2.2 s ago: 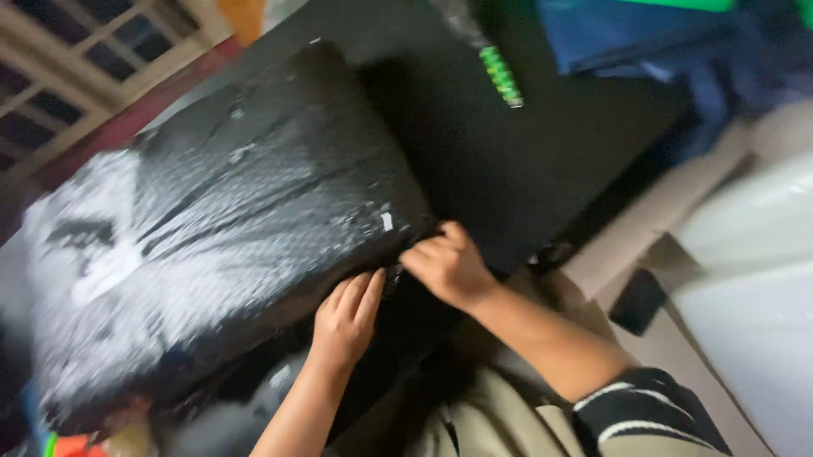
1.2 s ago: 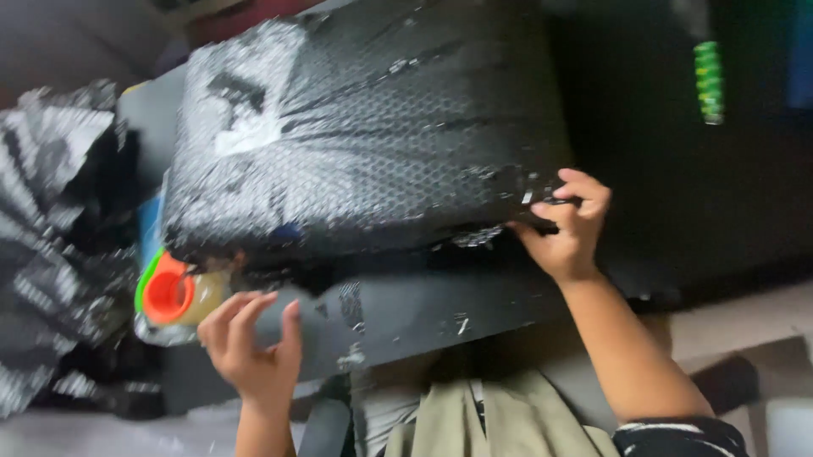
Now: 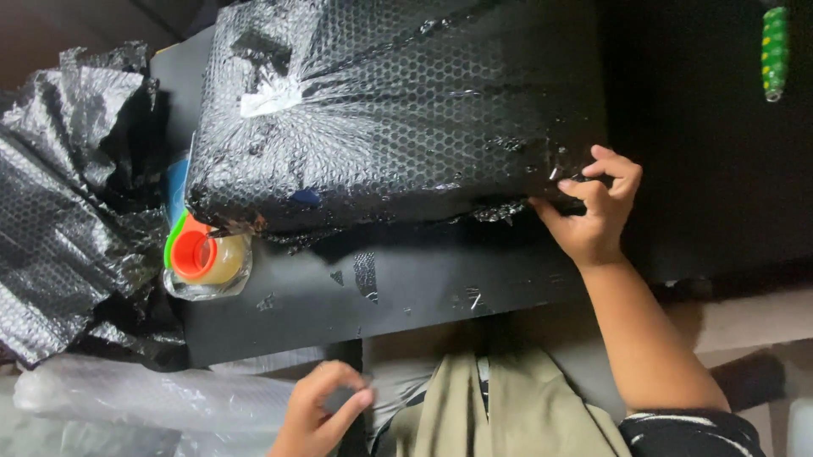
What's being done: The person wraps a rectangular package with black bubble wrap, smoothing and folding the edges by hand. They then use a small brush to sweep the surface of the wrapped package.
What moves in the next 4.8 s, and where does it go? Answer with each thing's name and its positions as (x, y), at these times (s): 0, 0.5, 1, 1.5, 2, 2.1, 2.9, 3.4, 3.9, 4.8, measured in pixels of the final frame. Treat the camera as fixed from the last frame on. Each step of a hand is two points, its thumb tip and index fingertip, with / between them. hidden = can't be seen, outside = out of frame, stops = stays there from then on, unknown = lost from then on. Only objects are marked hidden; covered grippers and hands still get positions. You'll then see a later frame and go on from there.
package wrapped in black bubble wrap: (400, 108) (403, 104) (409, 98) (418, 95) (412, 96) (409, 98) (403, 103) (398, 106) (402, 111) (405, 111)
left hand: (370, 390)/(359, 393) (510, 219)/(508, 228) (506, 187)/(506, 188) (523, 196)/(532, 162) (520, 187)/(518, 164) (519, 186)/(514, 165) (320, 239)/(318, 229) (460, 263)/(464, 255) (532, 218)/(542, 213) (526, 213)/(536, 207)
right hand: (531, 191)/(566, 190) (531, 196)/(565, 194) (530, 199)/(563, 195) (533, 201)/(564, 196) (527, 210)/(566, 197) (528, 201)/(567, 197) (569, 234)/(578, 220) (538, 221)/(548, 206) (552, 214)/(555, 211) (544, 231)/(562, 212)

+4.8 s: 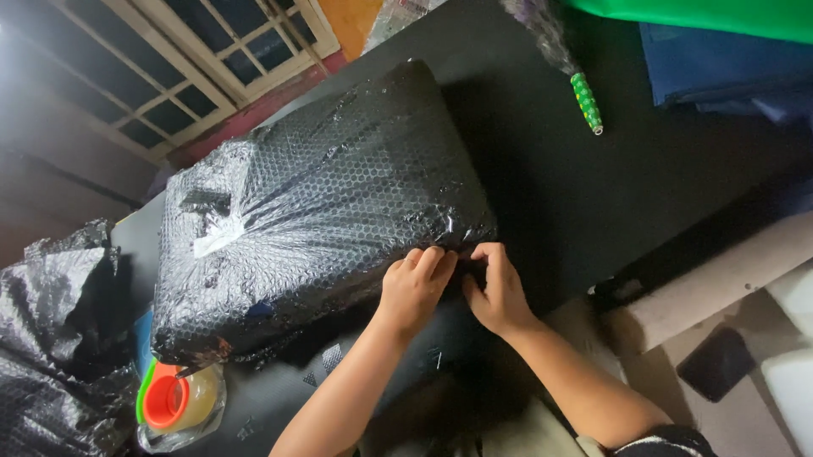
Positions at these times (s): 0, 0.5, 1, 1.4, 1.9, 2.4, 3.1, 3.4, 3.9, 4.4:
left hand: (445, 266)/(451, 259) (446, 241)/(415, 209) (441, 260)/(404, 217) (186, 329)/(153, 324) (355, 310)/(337, 293) (414, 283)/(407, 254) (408, 278)/(407, 254) (405, 274)/(407, 257) (419, 271)/(405, 274) (417, 270)/(406, 273)
right hand: (467, 276)/(472, 257) (454, 247)/(491, 227) (485, 241)/(504, 230) (500, 254)/(520, 241) (443, 238)/(439, 223) (438, 231)/(438, 227) (439, 250)/(439, 245) (440, 232)/(446, 219) (436, 265)/(439, 266) (451, 262)/(449, 260)

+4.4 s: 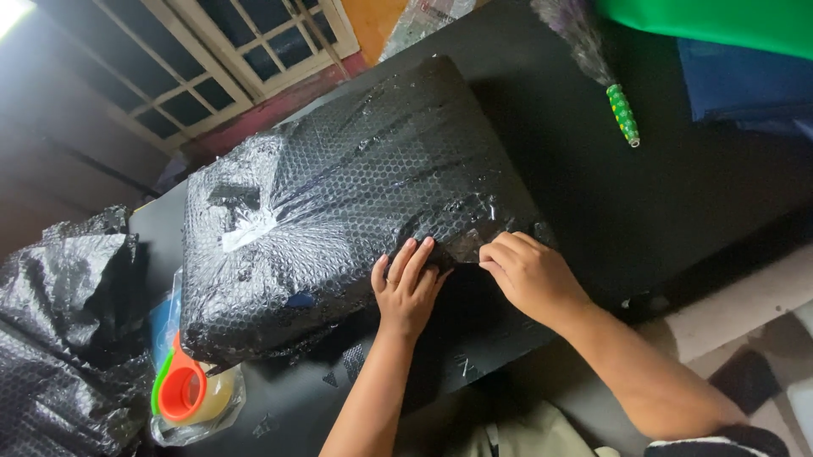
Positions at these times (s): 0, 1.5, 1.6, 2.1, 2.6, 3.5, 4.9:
small piece of clear tape: hidden (559, 252) (534, 261) (527, 254) (544, 237) (541, 274) (527, 279)
left hand: (446, 269)/(436, 271) (491, 279)/(498, 269) (491, 279)/(497, 271) (493, 267)/(493, 267) (496, 256)/(495, 256) (478, 244)/(477, 239) (485, 240)/(481, 233)
right hand: (486, 261)/(484, 259) (599, 250)/(543, 244) (560, 259)/(516, 248) (554, 246)/(501, 246) (567, 232)/(512, 251) (546, 276)/(532, 250) (515, 259)/(515, 256)

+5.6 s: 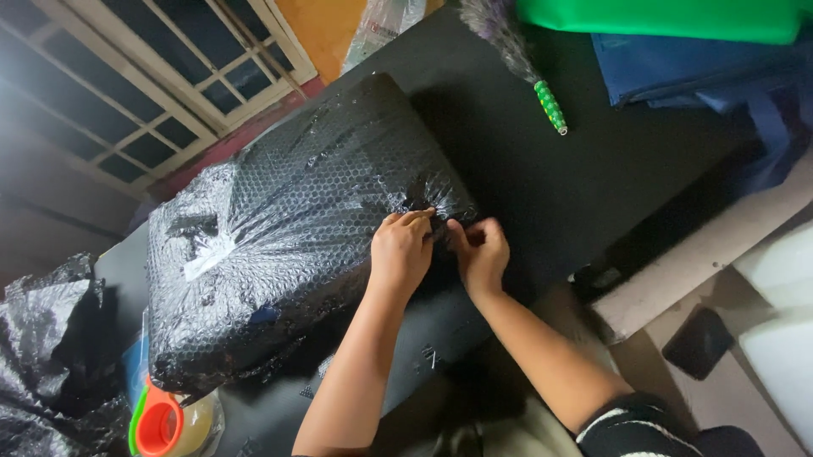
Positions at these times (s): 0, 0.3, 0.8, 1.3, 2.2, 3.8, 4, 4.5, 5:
package wrapped in black bubble wrap: (310, 234) (306, 233) (307, 232) (310, 232) (310, 237) (293, 207) stops
feather duster with green handle: (514, 53) (514, 53) (514, 53) (514, 53) (514, 53) (393, 29) (249, 82) (270, 185) (267, 217)
left hand: (431, 239)/(429, 232) (429, 239)/(429, 233) (437, 239)/(430, 232) (430, 229)/(423, 225) (428, 228)/(422, 223) (164, 318)/(122, 310) (216, 231)/(202, 213) (195, 256)/(206, 244) (200, 273)/(164, 262)
right hand: (446, 224)/(465, 237) (446, 221)/(455, 231) (453, 255)/(439, 230) (449, 271)/(460, 231) (437, 268)/(439, 234) (470, 70)/(456, 48) (394, 106)/(376, 76) (353, 157)/(341, 151) (354, 162)/(341, 164)

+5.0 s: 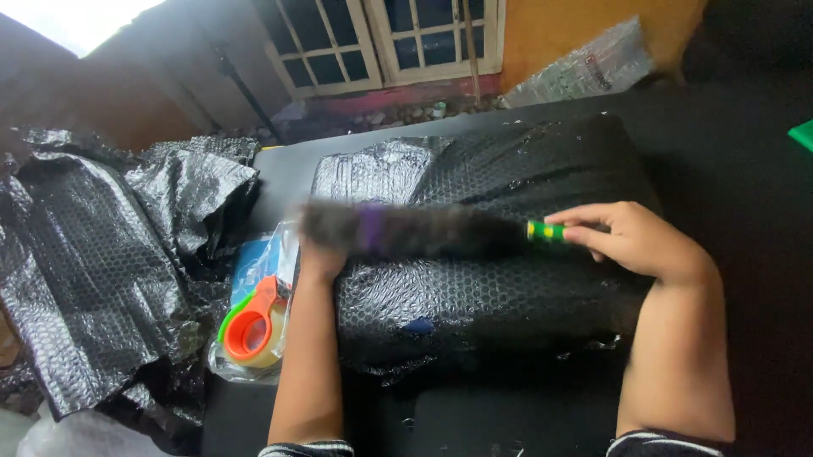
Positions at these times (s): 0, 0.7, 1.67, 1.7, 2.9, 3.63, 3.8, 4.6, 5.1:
package wrapped in black bubble wrap: (480, 248) (480, 248) (480, 248) (480, 248) (480, 248) (480, 248) (480, 248) (501, 277) (513, 226)
feather duster with green handle: (445, 231) (492, 158) (544, 205) (553, 179) (656, 153) (555, 258) (626, 181) (736, 182) (736, 182)
left hand: (342, 230)/(321, 203) (350, 221)/(360, 210) (350, 223)/(359, 210) (350, 222)/(359, 209) (351, 223)/(355, 215) (349, 227)/(353, 217) (350, 227)/(353, 217) (236, 341)/(252, 307) (313, 271)/(303, 237)
right hand: (568, 234)/(546, 223) (586, 206)/(571, 194) (693, 231)/(679, 217) (693, 220)/(683, 207) (772, 221)/(762, 212) (741, 272)/(718, 260) (769, 248)/(754, 241) outside (756, 340)/outside

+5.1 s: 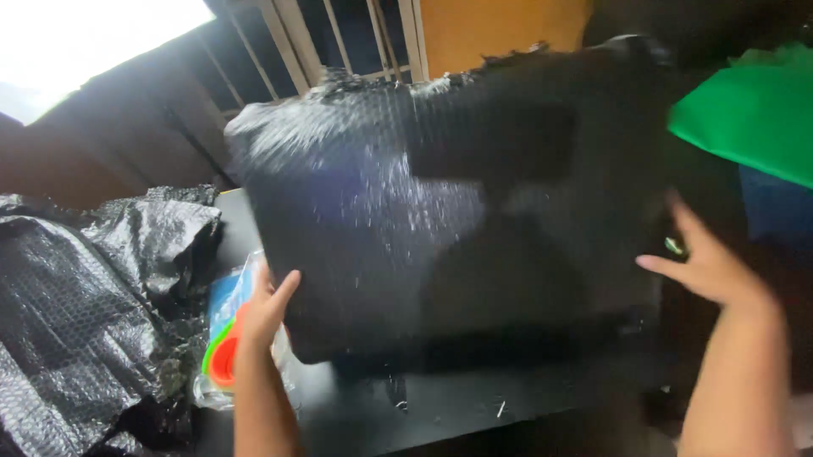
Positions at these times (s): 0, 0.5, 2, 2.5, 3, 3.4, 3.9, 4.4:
package wrapped in black bubble wrap: (457, 209) (460, 227) (461, 217) stops
feather duster with green handle: (673, 246) (673, 246) (420, 171) (423, 165) (493, 185) (486, 219) (487, 215) (497, 185)
left hand: (296, 273)/(281, 249) (304, 305)/(297, 299) (359, 311)/(347, 292) (360, 311)/(348, 292) (357, 314)/(345, 295) (290, 324)/(307, 351) (291, 327)/(290, 340) (299, 325)/(296, 336)
right hand: (645, 262)/(671, 195) (675, 234)/(704, 218) (504, 192)/(503, 188) (506, 192)/(504, 186) (601, 191)/(590, 189) (599, 203)/(586, 197) (603, 199)/(590, 196) (619, 186)/(608, 188)

